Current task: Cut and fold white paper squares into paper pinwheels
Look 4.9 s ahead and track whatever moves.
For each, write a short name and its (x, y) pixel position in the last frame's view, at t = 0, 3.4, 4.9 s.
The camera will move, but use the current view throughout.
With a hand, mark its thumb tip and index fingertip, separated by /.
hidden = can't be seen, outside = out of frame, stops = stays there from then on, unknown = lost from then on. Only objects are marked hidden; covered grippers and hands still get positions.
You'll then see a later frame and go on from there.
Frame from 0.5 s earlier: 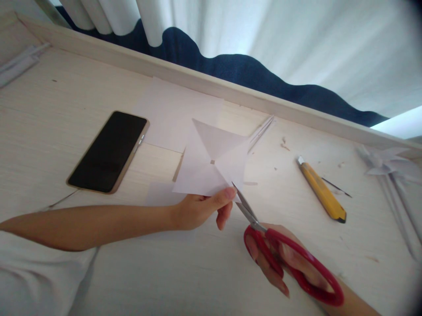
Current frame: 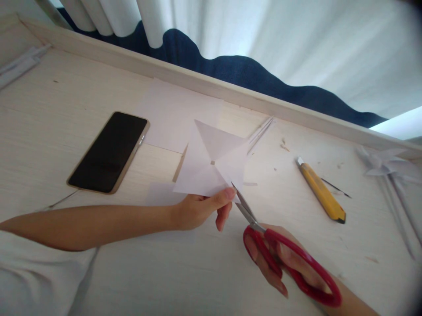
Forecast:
red-handled scissors: (268, 240) (259, 238) (254, 237)
left hand: (235, 190)/(221, 228) (223, 191)/(208, 210) (225, 188)/(210, 214)
right hand: (278, 248)/(258, 263) (262, 244)/(251, 266) (265, 255)/(249, 260)

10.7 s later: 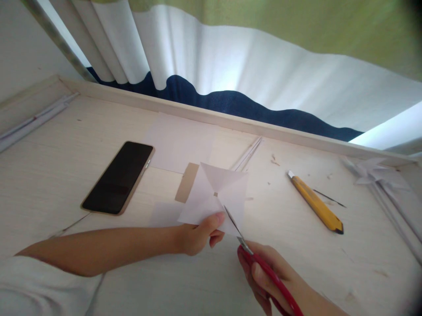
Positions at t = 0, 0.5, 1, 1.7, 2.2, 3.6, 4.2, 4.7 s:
creased white paper square with center hole: (216, 194) (216, 194) (218, 197) (218, 197) (218, 198) (220, 201) (219, 200) (237, 214)
red-handled scissors: (253, 256) (252, 255) (253, 256) (254, 257) (253, 256) (254, 258) (256, 260) (357, 226)
left hand: (225, 212)/(207, 242) (225, 213)/(207, 243) (226, 216)/(208, 245) (227, 215)/(208, 244) (228, 216)/(208, 244) (227, 218)/(208, 245) (225, 218)/(207, 244) (236, 235)/(207, 249)
right hand: (251, 265)/(243, 275) (249, 265)/(247, 279) (251, 266)/(246, 277) (248, 267)/(248, 281) (247, 265)/(241, 274) (244, 268)/(248, 283) (241, 268)/(251, 285) (315, 239)/(317, 226)

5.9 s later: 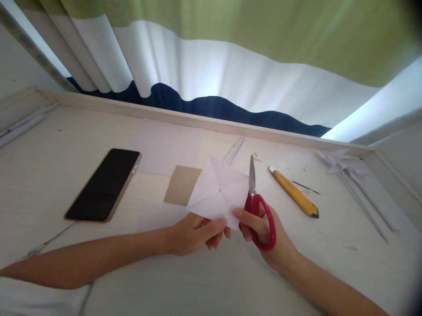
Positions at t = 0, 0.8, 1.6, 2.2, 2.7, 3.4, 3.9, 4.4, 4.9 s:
creased white paper square with center hole: (220, 190) (192, 166) (196, 171) (196, 172) stops
red-handled scissors: (255, 204) (242, 225) (236, 235) (236, 236) (236, 237) stops
left hand: (227, 219)/(225, 243) (205, 194)/(203, 222) (208, 199)/(213, 223) (209, 202)/(214, 226) (208, 202)/(213, 227) (210, 204)/(213, 229) stops
right hand: (234, 211)/(245, 224) (232, 244)/(232, 243) (228, 247)/(224, 252) (228, 250)/(223, 254) (228, 252)/(226, 261) (227, 253)/(229, 263) (227, 251)/(228, 262) (224, 246)/(227, 261) (224, 246)/(228, 262)

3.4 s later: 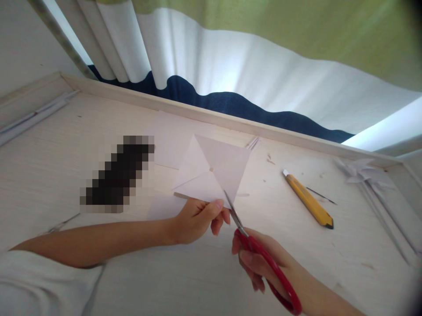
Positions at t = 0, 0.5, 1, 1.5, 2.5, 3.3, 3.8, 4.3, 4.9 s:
left hand: (224, 202)/(225, 227) (224, 202)/(224, 228) (224, 202)/(224, 227) (224, 202)/(223, 229) (224, 207)/(220, 235) (224, 207)/(216, 234) (216, 199)/(213, 227) (218, 196)/(210, 227) (220, 197)/(206, 227)
right hand: (239, 254)/(240, 264) (239, 252)/(238, 263) (237, 246)/(237, 261) (237, 247)/(237, 263) (240, 245)/(240, 258) (241, 248)/(239, 257) (235, 249)/(243, 256) (240, 245)/(243, 258) (243, 245)/(242, 258)

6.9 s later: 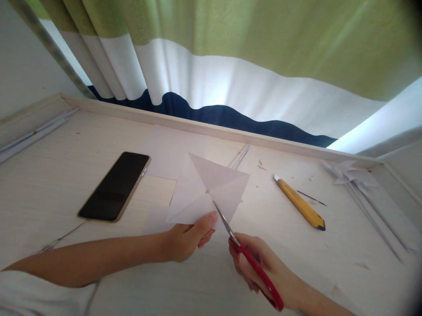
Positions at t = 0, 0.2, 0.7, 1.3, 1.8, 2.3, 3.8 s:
creased white paper square with center hole: (208, 190) (208, 191) (209, 192) (210, 193) (210, 193) (213, 195) (240, 225)
red-handled scissors: (240, 247) (241, 248) (240, 247) (240, 248) (241, 249) (240, 248) (306, 229)
left hand: (218, 212)/(199, 243) (218, 212)/(197, 243) (218, 214)/(197, 246) (224, 216)/(201, 243) (224, 216)/(199, 243) (226, 217)/(200, 243) (241, 235)/(229, 246)
right hand: (234, 260)/(236, 267) (234, 257)/(238, 268) (234, 261)/(235, 265) (234, 256)/(234, 269) (233, 255)/(237, 269) (234, 260)/(232, 267) (297, 248)/(292, 231)

